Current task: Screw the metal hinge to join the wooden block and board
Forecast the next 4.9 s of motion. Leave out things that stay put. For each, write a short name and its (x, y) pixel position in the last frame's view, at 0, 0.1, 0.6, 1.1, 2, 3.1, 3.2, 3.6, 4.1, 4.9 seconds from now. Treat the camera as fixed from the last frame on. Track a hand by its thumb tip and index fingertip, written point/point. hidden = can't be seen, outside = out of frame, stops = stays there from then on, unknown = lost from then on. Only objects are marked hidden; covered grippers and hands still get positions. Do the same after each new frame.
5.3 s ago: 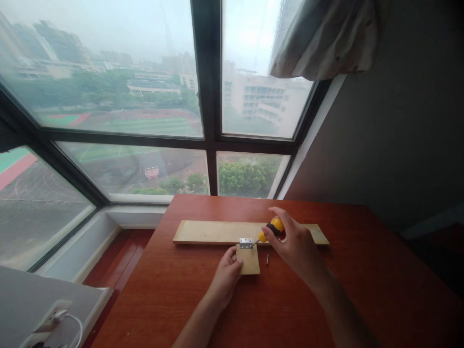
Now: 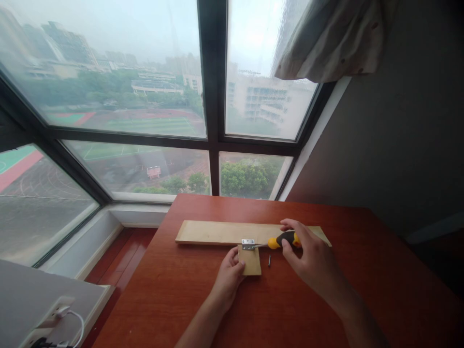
yellow and black screwdriver: (280, 241) (280, 241) (278, 243) (277, 244) (275, 243) (272, 236) stops
right hand: (287, 239)/(281, 225) (288, 243)/(281, 227) (286, 247)/(278, 229) (284, 249)/(275, 230) (280, 243)/(274, 225) (277, 235)/(271, 216) (278, 236)/(270, 218) (276, 234)/(271, 217) stops

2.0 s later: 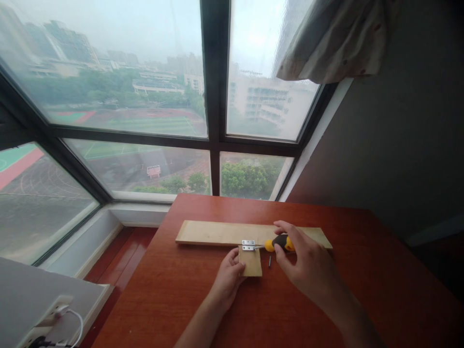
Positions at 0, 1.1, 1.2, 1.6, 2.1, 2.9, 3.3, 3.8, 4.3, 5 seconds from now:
right hand: (281, 244)/(275, 226) (278, 236)/(272, 217) (279, 238)/(271, 219) (277, 235)/(272, 218) (278, 236)/(273, 217) (275, 235)/(274, 221) (276, 234)/(273, 220) (279, 237)/(273, 217) (279, 237)/(274, 221) (280, 234)/(279, 223)

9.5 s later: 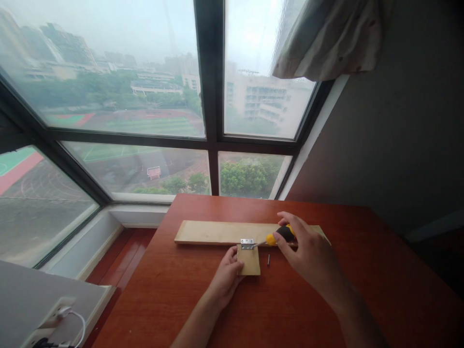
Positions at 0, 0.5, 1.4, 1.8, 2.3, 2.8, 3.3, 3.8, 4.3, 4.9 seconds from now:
right hand: (280, 234)/(279, 217) (279, 232)/(277, 217) (280, 235)/(279, 216) (284, 241)/(281, 215) (286, 241)/(283, 215) (287, 238)/(283, 215) (287, 233)/(286, 219) (282, 233)/(290, 230) (289, 238)/(288, 224) (282, 233)/(285, 222)

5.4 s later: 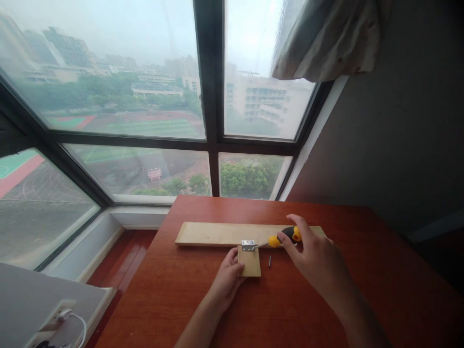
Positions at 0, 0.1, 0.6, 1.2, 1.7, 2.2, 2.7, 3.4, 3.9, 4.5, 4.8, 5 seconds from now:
right hand: (283, 234)/(288, 218) (287, 235)/(288, 218) (288, 233)/(290, 217) (286, 238)/(286, 214) (287, 244)/(283, 229) (292, 242)/(286, 225) (288, 235)/(289, 224) (288, 239)/(287, 217) (285, 231)/(290, 221) (288, 230)/(293, 219) (291, 243)/(285, 220) (285, 231)/(293, 224)

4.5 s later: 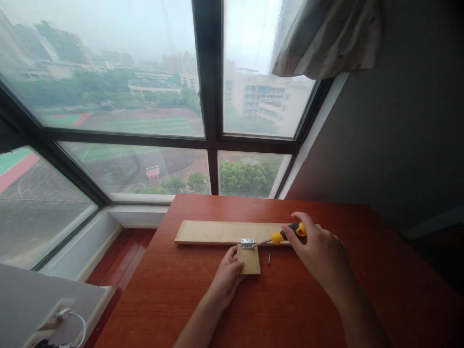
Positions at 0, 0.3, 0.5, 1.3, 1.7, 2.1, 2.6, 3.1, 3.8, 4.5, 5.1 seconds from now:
yellow and black screwdriver: (283, 235) (280, 235) (282, 234) (282, 235) (283, 235) (284, 236) (283, 235) (281, 237) (283, 235) (298, 229) (277, 247)
right hand: (288, 227)/(293, 217) (290, 240)/(285, 218) (285, 229)/(293, 221) (292, 236)/(290, 219) (290, 230)/(294, 219) (291, 232)/(295, 212) (289, 233)/(292, 211) (290, 237)/(290, 211) (287, 231)/(294, 213) (310, 226)/(306, 211) (256, 241)/(261, 245)

